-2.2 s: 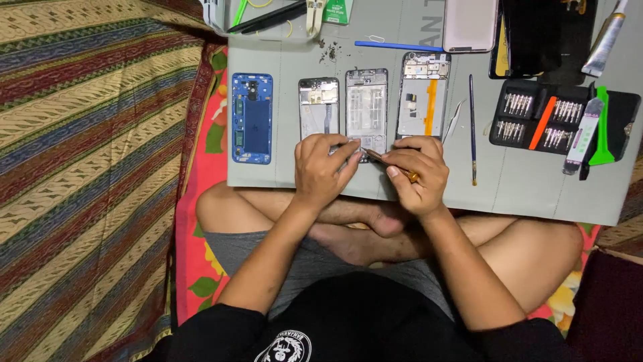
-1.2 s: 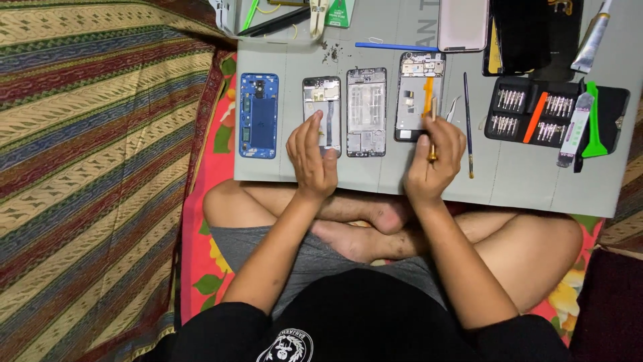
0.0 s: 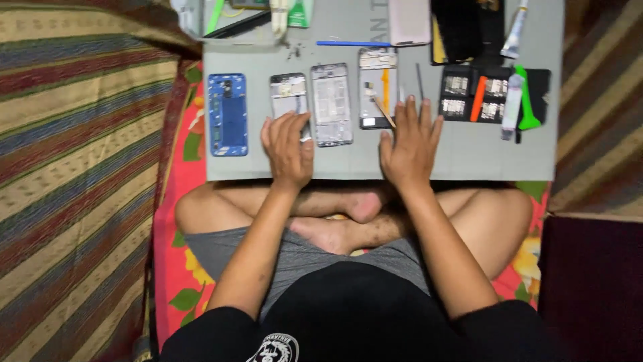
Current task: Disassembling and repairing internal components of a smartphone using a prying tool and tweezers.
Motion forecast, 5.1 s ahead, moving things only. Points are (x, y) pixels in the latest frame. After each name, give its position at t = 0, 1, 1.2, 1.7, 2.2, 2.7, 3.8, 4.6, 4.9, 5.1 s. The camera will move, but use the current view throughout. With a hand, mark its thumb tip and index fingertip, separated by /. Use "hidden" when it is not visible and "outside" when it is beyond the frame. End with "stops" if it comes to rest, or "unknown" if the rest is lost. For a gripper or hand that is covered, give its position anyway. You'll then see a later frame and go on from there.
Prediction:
gold precision screwdriver: (387, 118) (409, 122) stops
green plastic prying tool: (525, 102) (525, 102) (525, 102) (525, 102) (529, 92) (543, 97) (343, 152) (343, 145) (345, 153) (345, 154)
silver phone midframe: (332, 105) (332, 105) (332, 105) (332, 105) (332, 105) (332, 105) (334, 118) stops
left hand: (312, 141)/(309, 113) (312, 139)/(310, 117) (315, 138)/(312, 119) (317, 137)/(314, 120) (331, 140)/(324, 123) (331, 144)/(326, 117) (341, 156)/(323, 149) (346, 155)/(320, 153) stops
right hand: (382, 131)/(398, 105) (405, 128)/(408, 136) (407, 125)/(411, 133) (426, 136)/(436, 135) (531, 117)/(540, 100) (533, 118)/(549, 109) (339, 147)/(340, 149) (338, 138)/(340, 142) (340, 147)/(342, 151) (341, 147)/(342, 152)

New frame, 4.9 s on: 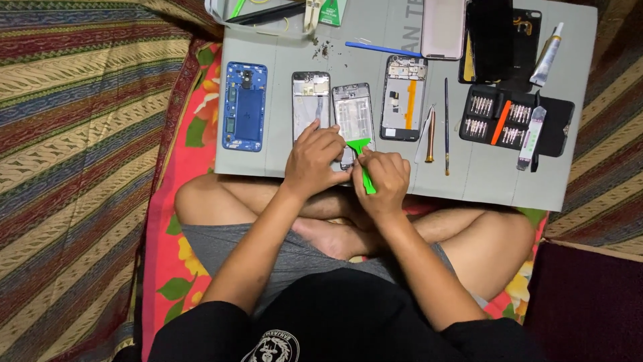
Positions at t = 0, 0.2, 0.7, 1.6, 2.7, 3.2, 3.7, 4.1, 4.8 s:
green plastic prying tool: (364, 165) (363, 165) (365, 155) (362, 166) (361, 162) (362, 168) (375, 165) (420, 167) (412, 181)
left hand: (356, 164)/(336, 161) (356, 165)/(335, 163) (356, 163)/(335, 162) (354, 159)/(355, 129) stops
right hand: (357, 158)/(360, 161) (358, 157)/(359, 162) (358, 146)/(359, 151) (357, 158)/(357, 165) (358, 151)/(357, 159) (358, 156)/(358, 165) (368, 158)/(370, 162) (426, 160)/(421, 161) (415, 177)/(414, 174)

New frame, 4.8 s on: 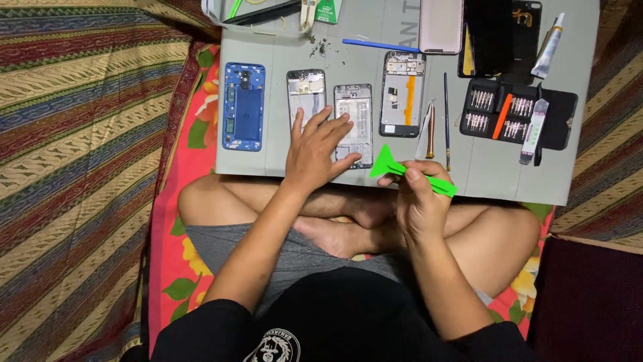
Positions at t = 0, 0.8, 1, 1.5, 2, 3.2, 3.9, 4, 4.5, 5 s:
green plastic prying tool: (409, 174) (365, 160) (358, 160) (357, 159) (360, 161) (359, 153) (361, 154) (361, 156) (361, 153) (361, 151)
left hand: (362, 155)/(351, 125) (339, 141)/(340, 122) (339, 144)/(339, 121) (331, 148)/(341, 127) (341, 146)/(342, 130) (345, 149)/(344, 122) stops
right hand: (412, 171)/(412, 167) (357, 153)/(358, 150) (352, 151)/(353, 154) (352, 150)/(353, 155) (356, 153)/(356, 158) (353, 145)/(353, 148) (357, 148)/(355, 148) (357, 152)/(356, 150) (360, 152)/(355, 148) (359, 150)/(354, 145)

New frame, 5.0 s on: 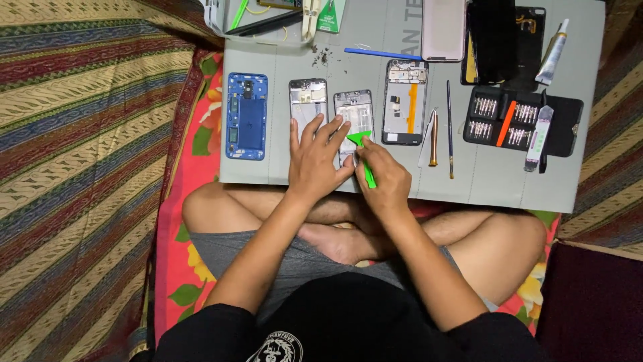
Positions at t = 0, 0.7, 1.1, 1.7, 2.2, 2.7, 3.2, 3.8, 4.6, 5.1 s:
left hand: (349, 157)/(349, 124) (349, 156)/(348, 122) (349, 157)/(347, 123) (350, 156)/(347, 123) (350, 156)/(347, 123) (350, 157)/(347, 123) (350, 157)/(347, 123) (350, 155)/(345, 123) (354, 120)/(350, 99) (356, 119)/(346, 99)
right hand: (362, 158)/(357, 152) (362, 155)/(357, 150) (361, 158)/(359, 154) (361, 161)/(357, 154) (362, 167)/(358, 162) (362, 170)/(358, 163) (362, 169)/(357, 164) (358, 167)/(358, 159) (379, 179)/(376, 160) (377, 174)/(371, 157)

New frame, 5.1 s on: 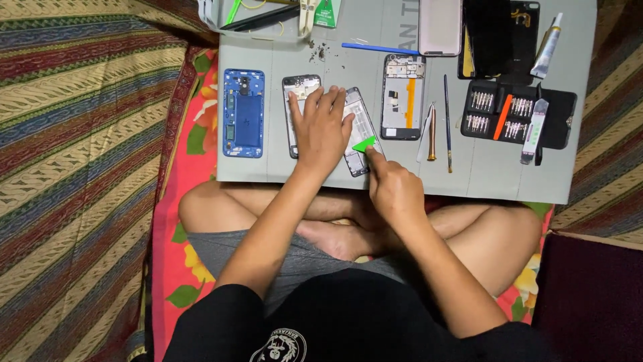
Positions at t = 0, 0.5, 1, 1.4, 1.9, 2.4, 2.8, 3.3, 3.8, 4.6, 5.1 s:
gold precision screwdriver: (432, 134) (432, 134) (432, 134) (432, 134) (432, 134) (432, 134) (432, 134) (432, 134) (432, 134) (449, 132) (420, 142)
green plastic prying tool: (368, 148) (368, 145) (368, 147) (366, 146) (365, 142) (482, 139) (477, 130) stops
silver metal tweezers: (424, 134) (424, 134) (424, 134) (424, 134) (424, 134) (424, 134) (424, 134) (424, 134) (424, 134) (443, 131) (451, 137)
silver phone midframe: (358, 132) (356, 133) (356, 132) (355, 133) (356, 132) (354, 129) (350, 122) stops
thin dark blue brush: (447, 124) (447, 124) (447, 124) (447, 124) (447, 124) (447, 124) (447, 124) (447, 124) (447, 124) (450, 118) (435, 131)
left hand: (353, 112)/(342, 93) (352, 113)/(342, 93) (352, 113)/(342, 92) (352, 113)/(342, 93) (352, 114)/(342, 93) (351, 110)/(341, 91) (350, 103)/(351, 80) (331, 163)/(332, 156) (323, 137)/(322, 133) stops
right hand: (374, 168)/(368, 151) (375, 167)/(367, 150) (374, 166)/(368, 151) (374, 166)/(367, 151) (373, 161)/(366, 147) (476, 149)/(484, 144) (470, 137)/(473, 139) (451, 161)/(452, 158) (433, 142)/(430, 140) (444, 145)/(446, 133) (438, 141)/(451, 129)

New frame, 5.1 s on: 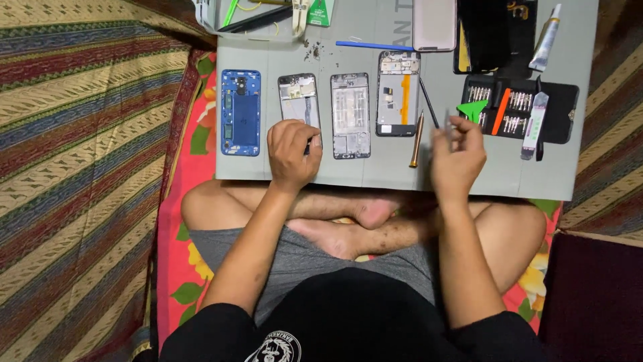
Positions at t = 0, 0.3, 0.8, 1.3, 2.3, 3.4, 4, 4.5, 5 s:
silver metal tweezers: (449, 129) (422, 155) (350, 163) (353, 153) (349, 152) (346, 158) (342, 160) (339, 160) (336, 157)
left hand: (318, 136)/(319, 133) (318, 136)/(319, 135) (317, 137)/(318, 135) (316, 138)/(318, 135) (317, 138)/(319, 135) (305, 133)/(312, 132) (299, 131)/(308, 132) stops
right hand: (439, 133)/(451, 121) (414, 153)/(421, 144) (355, 168)/(356, 163) (365, 154)/(361, 149) (368, 150)/(359, 150) (361, 164)/(356, 158) (355, 164)/(354, 161) (356, 163)/(351, 160) (360, 156)/(350, 154)

